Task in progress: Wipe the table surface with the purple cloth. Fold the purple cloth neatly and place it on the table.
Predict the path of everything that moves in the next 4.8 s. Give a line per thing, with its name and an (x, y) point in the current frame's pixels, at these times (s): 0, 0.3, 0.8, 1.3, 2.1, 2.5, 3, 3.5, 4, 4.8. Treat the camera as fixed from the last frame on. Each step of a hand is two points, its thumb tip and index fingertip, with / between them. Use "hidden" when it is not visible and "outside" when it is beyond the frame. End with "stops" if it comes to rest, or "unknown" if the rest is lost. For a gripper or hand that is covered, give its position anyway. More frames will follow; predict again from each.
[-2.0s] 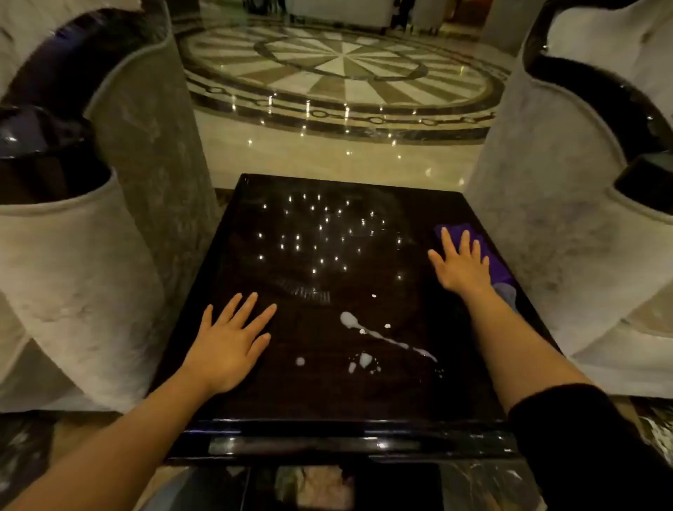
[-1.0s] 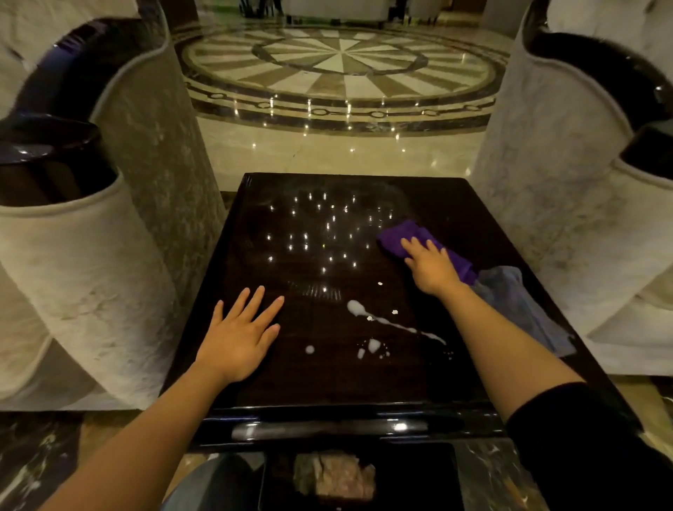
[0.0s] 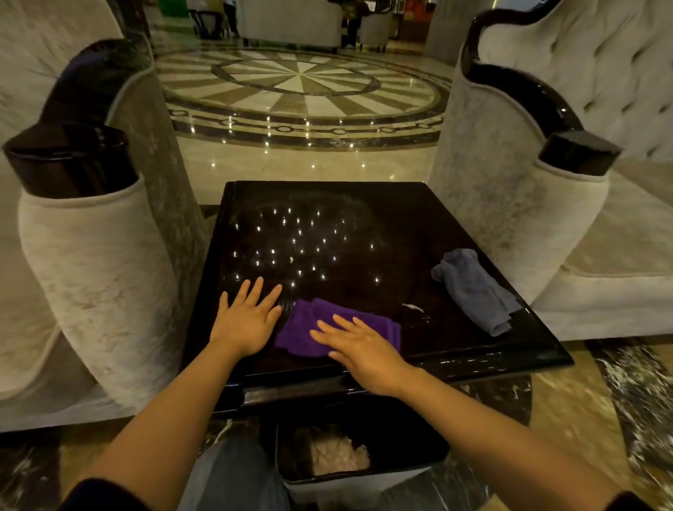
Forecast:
purple cloth: (336, 328) (339, 367) (397, 330) (405, 282) (386, 304) (349, 352) (341, 417) (373, 397) (387, 385) (384, 388)
left hand: (278, 305)/(275, 281) (278, 304)/(276, 281) (277, 304)/(276, 280) (277, 304)/(275, 280) (277, 304)/(275, 281) (277, 304)/(276, 281) (312, 323)/(308, 317) (377, 345)/(389, 352) (377, 321)/(394, 328) (351, 334)/(356, 332)
right hand: (328, 349)/(309, 325) (334, 387)/(313, 365) (402, 295)/(382, 282) (400, 288)/(399, 265) (377, 316)/(376, 294) (345, 359)/(340, 333) (345, 410)/(332, 379) (379, 412)/(370, 352) (423, 360)/(432, 349) (415, 345)/(405, 338)

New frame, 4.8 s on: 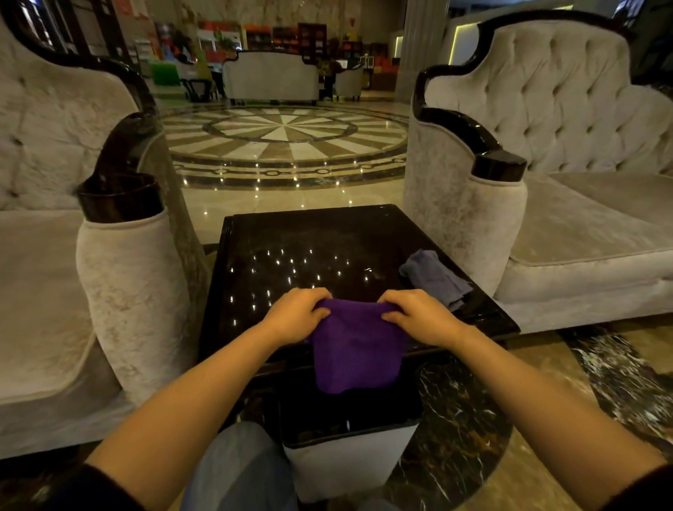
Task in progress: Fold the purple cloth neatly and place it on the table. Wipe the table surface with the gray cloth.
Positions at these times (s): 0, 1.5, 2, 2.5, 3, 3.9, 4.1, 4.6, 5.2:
purple cloth: (357, 343) (353, 312) (338, 310) (380, 235) (388, 232) (395, 238) stops
left hand: (330, 308)/(335, 308) (324, 296)/(314, 289) (301, 292)/(299, 274) (298, 290)/(292, 273) (297, 293)/(291, 275) (298, 287)/(293, 275) (305, 274)/(299, 258) (294, 242)/(283, 210) (284, 320)/(272, 294)
right hand: (379, 312)/(372, 309) (382, 297)/(370, 285) (340, 324)/(324, 302) (373, 234)/(373, 225) (380, 239)/(391, 232) (365, 248)/(372, 230) (356, 247)/(364, 226) (355, 237)/(371, 203) (411, 272)/(418, 255)

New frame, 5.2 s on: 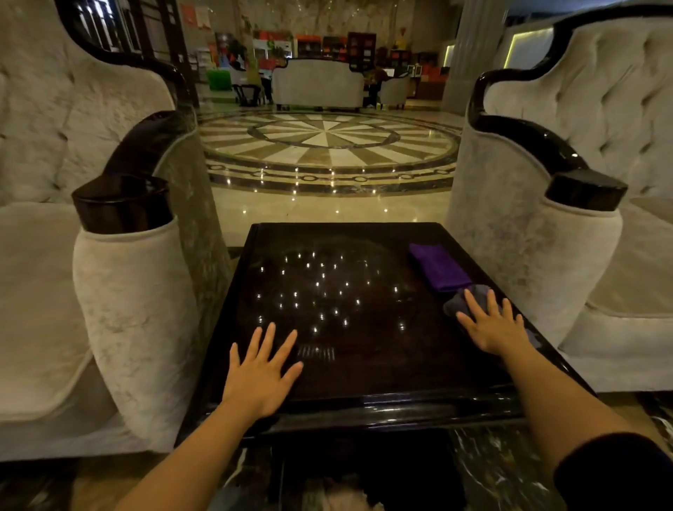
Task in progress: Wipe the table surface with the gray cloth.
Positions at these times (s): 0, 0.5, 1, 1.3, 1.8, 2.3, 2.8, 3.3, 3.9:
gray cloth: (482, 307) (464, 315) (363, 370) (340, 389) (390, 265) (380, 285) (347, 346) (349, 408) (487, 318)
right hand: (459, 313)/(468, 290) (437, 319)/(439, 299) (335, 422)/(327, 386) (334, 420)/(317, 396) (379, 270)/(376, 252) (363, 290)/(362, 275) (325, 353)/(314, 334) (345, 403)/(330, 386) (461, 314)/(473, 298)

